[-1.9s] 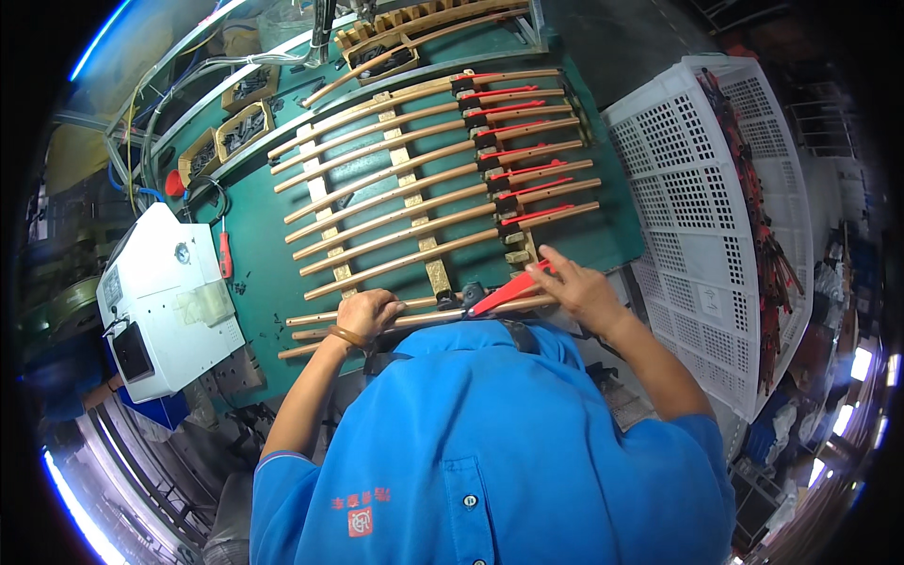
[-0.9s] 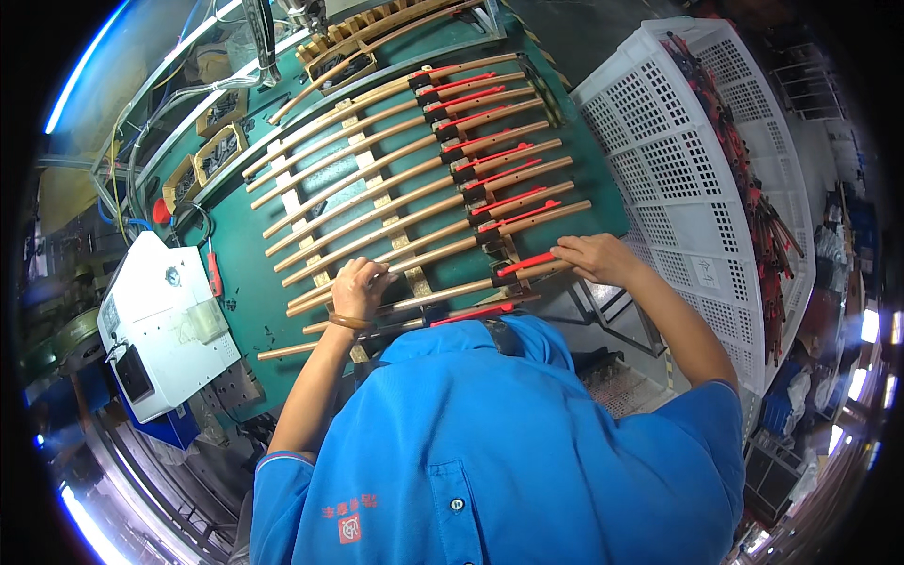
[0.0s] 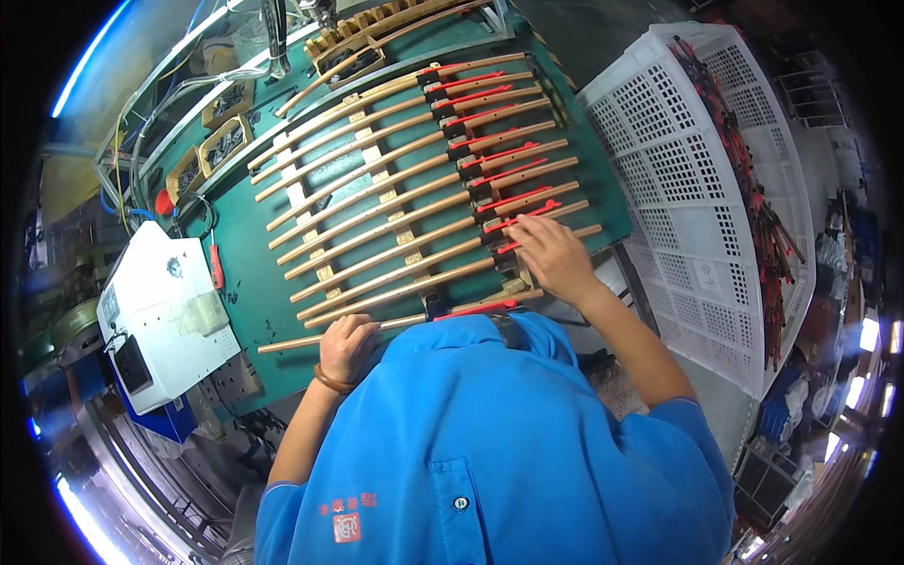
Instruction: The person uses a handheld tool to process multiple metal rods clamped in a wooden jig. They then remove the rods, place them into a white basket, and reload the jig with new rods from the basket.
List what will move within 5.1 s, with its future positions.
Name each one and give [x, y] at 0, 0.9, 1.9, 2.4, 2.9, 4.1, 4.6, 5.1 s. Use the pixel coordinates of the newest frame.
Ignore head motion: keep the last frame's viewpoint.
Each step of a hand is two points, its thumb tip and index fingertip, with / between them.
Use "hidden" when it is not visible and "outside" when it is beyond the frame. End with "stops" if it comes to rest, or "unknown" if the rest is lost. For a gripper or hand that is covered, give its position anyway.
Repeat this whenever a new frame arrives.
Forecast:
copper-colored rod with red lever: [404, 322] [473, 288] [459, 309] stops
handful of small black plastic parts: [225, 147] [225, 147] [225, 147] [225, 147] [225, 147] [231, 140] [210, 159] [237, 239]
left hand: [375, 335]/[376, 321] [436, 309]/[441, 298] [387, 284]/[365, 256] [318, 175]/[295, 156] [334, 176]/[310, 157] [238, 148]/[234, 144] [202, 156]/[206, 149] [234, 238]/[236, 225]
right hand: [528, 253]/[519, 227] [564, 260]/[556, 250] [496, 243]/[485, 211] [440, 142]/[436, 104] [458, 142]/[452, 108] [243, 143]/[239, 133] [217, 156]/[208, 151] [241, 225]/[223, 222]

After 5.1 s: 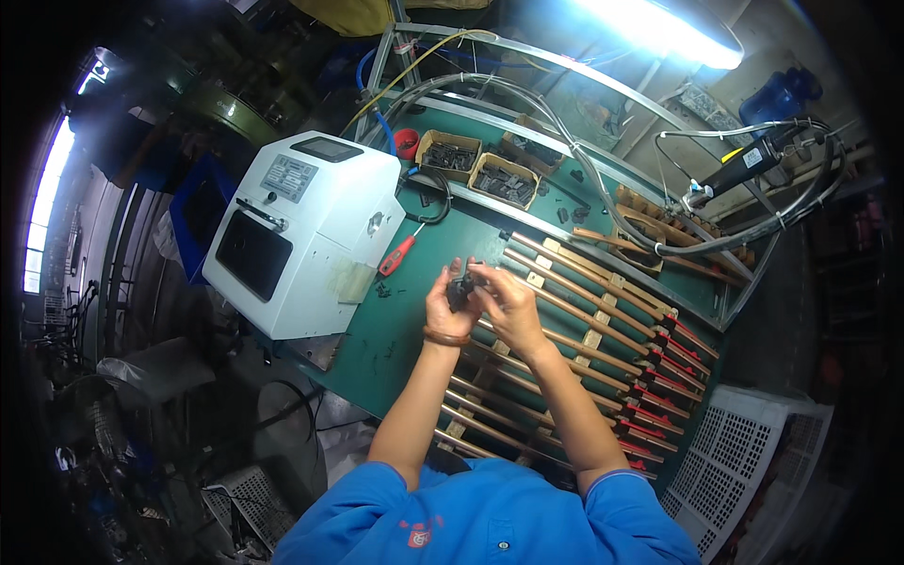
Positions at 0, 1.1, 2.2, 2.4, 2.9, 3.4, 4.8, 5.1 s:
handful of small black plastic parts: [460, 290] [515, 361] [557, 299] [570, 281] hidden hidden hidden hidden
black electric screwdriver with hoses: [739, 168] [739, 168] [720, 274] [714, 271] [717, 248] [709, 252] [691, 253] [687, 253]
left hand: [444, 268]/[458, 263] [512, 344]/[522, 340] [569, 311]/[570, 299] [578, 289]/[582, 277] [594, 280]/[592, 273] [596, 283]/[600, 276] [597, 278]/[596, 271] [593, 278]/[592, 274]
right hand: [480, 290]/[471, 271] [714, 278]/[726, 266] [704, 250]/[731, 224] [714, 245]/[735, 220] [697, 231]/[716, 214] [692, 233]/[712, 219] [666, 237]/[689, 228] [655, 237]/[673, 232]

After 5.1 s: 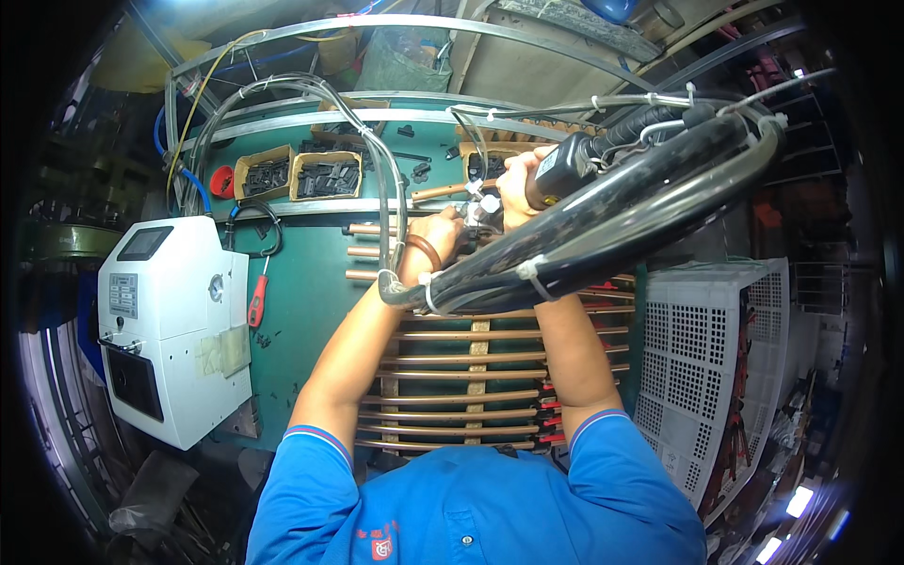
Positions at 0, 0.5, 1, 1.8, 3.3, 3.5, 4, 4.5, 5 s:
handful of small black plastic parts: hidden hidden hidden hidden hidden [418, 317] [431, 327] [424, 325] [430, 355]
black electric screwdriver with hoses: [544, 179] [538, 159] [537, 163] [546, 170] [634, 166] [626, 187] [618, 213] [615, 219] [616, 249]
left hand: [459, 234]/[456, 231] [462, 239]/[456, 222] [463, 233]/[456, 228] [466, 228]/[459, 223] [419, 234]/[417, 228] [428, 294]/[430, 298] [432, 303]/[447, 293] [432, 306]/[440, 296] [444, 347]/[454, 327]
right hand: [500, 173]/[524, 157] [498, 164]/[519, 152] [493, 172]/[514, 160] [501, 176]/[516, 164] [611, 138]/[626, 115] [601, 162]/[619, 138] [588, 195]/[607, 169] [586, 196]/[604, 168] [587, 223]/[608, 198]

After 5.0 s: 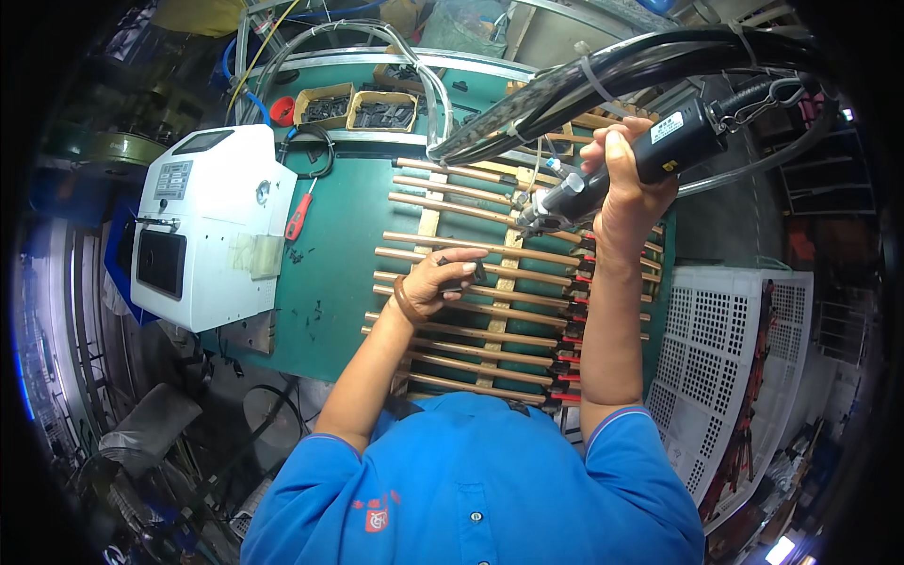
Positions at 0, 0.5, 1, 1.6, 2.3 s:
handful of small black plastic parts: [458, 278] [467, 380] [465, 238] hidden hidden
black electric screwdriver with hoses: [636, 162] [643, 176] [646, 168] [610, 150] [600, 140]
left hand: [472, 270]/[484, 256] [491, 373]/[493, 369] [484, 242]/[485, 229] [494, 206]/[494, 196] [498, 206]/[498, 197]
right hand: [610, 136]/[628, 120] [615, 151]/[631, 137] [617, 141]/[634, 128] [576, 127]/[606, 116] [577, 124]/[594, 114]

